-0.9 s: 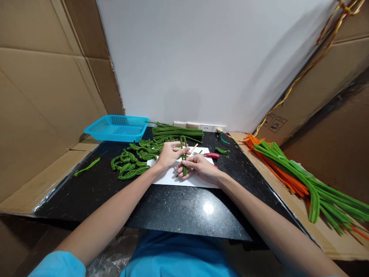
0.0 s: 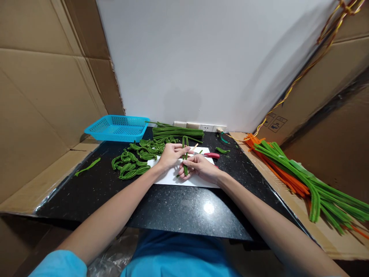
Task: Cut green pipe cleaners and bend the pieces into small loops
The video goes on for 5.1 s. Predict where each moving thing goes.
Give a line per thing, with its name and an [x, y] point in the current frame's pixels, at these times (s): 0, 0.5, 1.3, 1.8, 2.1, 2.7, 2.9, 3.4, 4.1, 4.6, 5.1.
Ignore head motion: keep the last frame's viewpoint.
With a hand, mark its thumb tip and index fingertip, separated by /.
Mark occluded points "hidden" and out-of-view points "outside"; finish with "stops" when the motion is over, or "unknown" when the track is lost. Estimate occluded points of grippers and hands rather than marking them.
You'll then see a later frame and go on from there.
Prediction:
looped green pipe cleaner: [185, 156] [186, 157] [184, 157] [182, 161] [182, 162] [182, 165] [182, 164] [182, 165] [186, 160] stops
left hand: [193, 148]/[188, 154] [193, 148]/[185, 156] [189, 145]/[188, 150] [183, 140]/[182, 148] [181, 143]/[181, 148] [182, 142]/[182, 149] [183, 141]/[185, 147] [183, 143]/[183, 151] [183, 139]/[188, 140] [180, 137]/[186, 140] [183, 139]/[186, 142]
right hand: [182, 162]/[180, 171] [182, 162]/[180, 171] [181, 164]/[179, 173] [179, 165]/[179, 175] [181, 166]/[179, 177] [181, 170]/[180, 181] [181, 169]/[180, 180] [182, 168]/[180, 179] [186, 165]/[183, 174] stops

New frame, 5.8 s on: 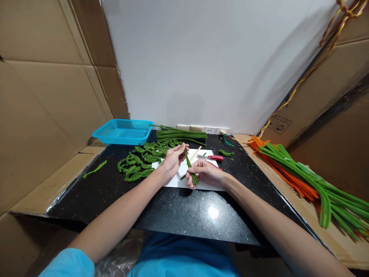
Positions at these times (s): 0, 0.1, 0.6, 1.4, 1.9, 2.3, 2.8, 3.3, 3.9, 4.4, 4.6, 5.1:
looped green pipe cleaner: [190, 165] [190, 165] [190, 164] [190, 165] [189, 165] [189, 165] [189, 165] [188, 163] [191, 156] [191, 152] [194, 154] [193, 157]
left hand: [186, 143]/[188, 145] [187, 143]/[188, 145] [186, 143]/[192, 145] [188, 142]/[191, 145] [188, 143]/[190, 146] [189, 143]/[190, 146] [188, 143]/[189, 145] [185, 142]/[189, 144] [191, 145]/[191, 148] [191, 147]/[191, 152] [191, 148]/[191, 154] [191, 150]/[190, 155]
right hand: [189, 170]/[186, 177] [189, 170]/[186, 178] [189, 168]/[186, 176] [189, 169]/[186, 177] [189, 169]/[186, 178] [190, 170]/[186, 178] [189, 170]/[186, 178] [189, 168]/[185, 176] [189, 156]/[189, 165] [192, 153]/[194, 162] [194, 153]/[196, 161] [201, 149]/[203, 159]

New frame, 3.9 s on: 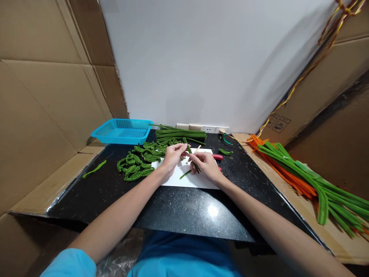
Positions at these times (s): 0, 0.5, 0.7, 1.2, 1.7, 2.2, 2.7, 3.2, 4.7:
looped green pipe cleaner: [191, 155] [191, 151] [193, 153] [192, 156] [187, 152] [195, 153] [194, 154] [193, 153] [189, 146]
right hand: [189, 155]/[189, 164] [192, 152]/[194, 161] [194, 152]/[195, 160] [200, 148]/[202, 158] [204, 145]/[204, 154] [196, 154]/[196, 160] [194, 155]/[194, 161] [193, 158]/[191, 160] [195, 153]/[194, 154]

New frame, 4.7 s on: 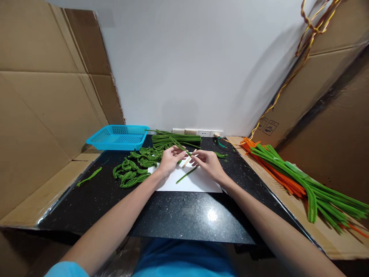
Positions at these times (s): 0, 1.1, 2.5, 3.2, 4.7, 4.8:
looped green pipe cleaner: [184, 150] [183, 151] [193, 156] [189, 158] stops
left hand: [188, 151]/[185, 149] [186, 149]/[185, 148] [196, 157]/[194, 163] [193, 157]/[190, 165] [191, 155]/[188, 160] [192, 156]/[189, 160]

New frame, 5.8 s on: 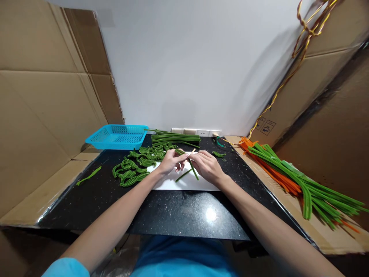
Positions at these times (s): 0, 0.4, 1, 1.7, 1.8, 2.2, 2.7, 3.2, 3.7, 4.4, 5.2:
right hand: [192, 161]/[186, 158] [194, 160]/[187, 156] [194, 161]/[187, 157] [198, 160]/[189, 157] [197, 160]/[188, 158] [193, 157]/[190, 158] [191, 156]/[194, 163] [195, 159]/[192, 155] [196, 162]/[189, 161] [191, 157]/[195, 164] [194, 159]/[189, 159]

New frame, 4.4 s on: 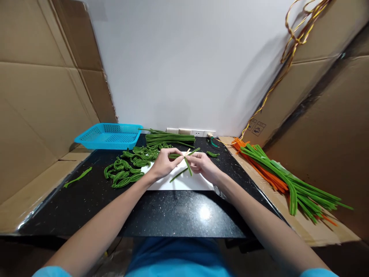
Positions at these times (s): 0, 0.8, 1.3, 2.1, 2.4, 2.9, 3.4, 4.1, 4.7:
right hand: [185, 157]/[189, 164] [188, 159]/[183, 159] [187, 156]/[191, 163] [189, 158]/[184, 154] [190, 159]/[185, 158] [184, 155]/[187, 162] [185, 154]/[188, 164] [183, 165]/[184, 169] [180, 162]/[181, 168]

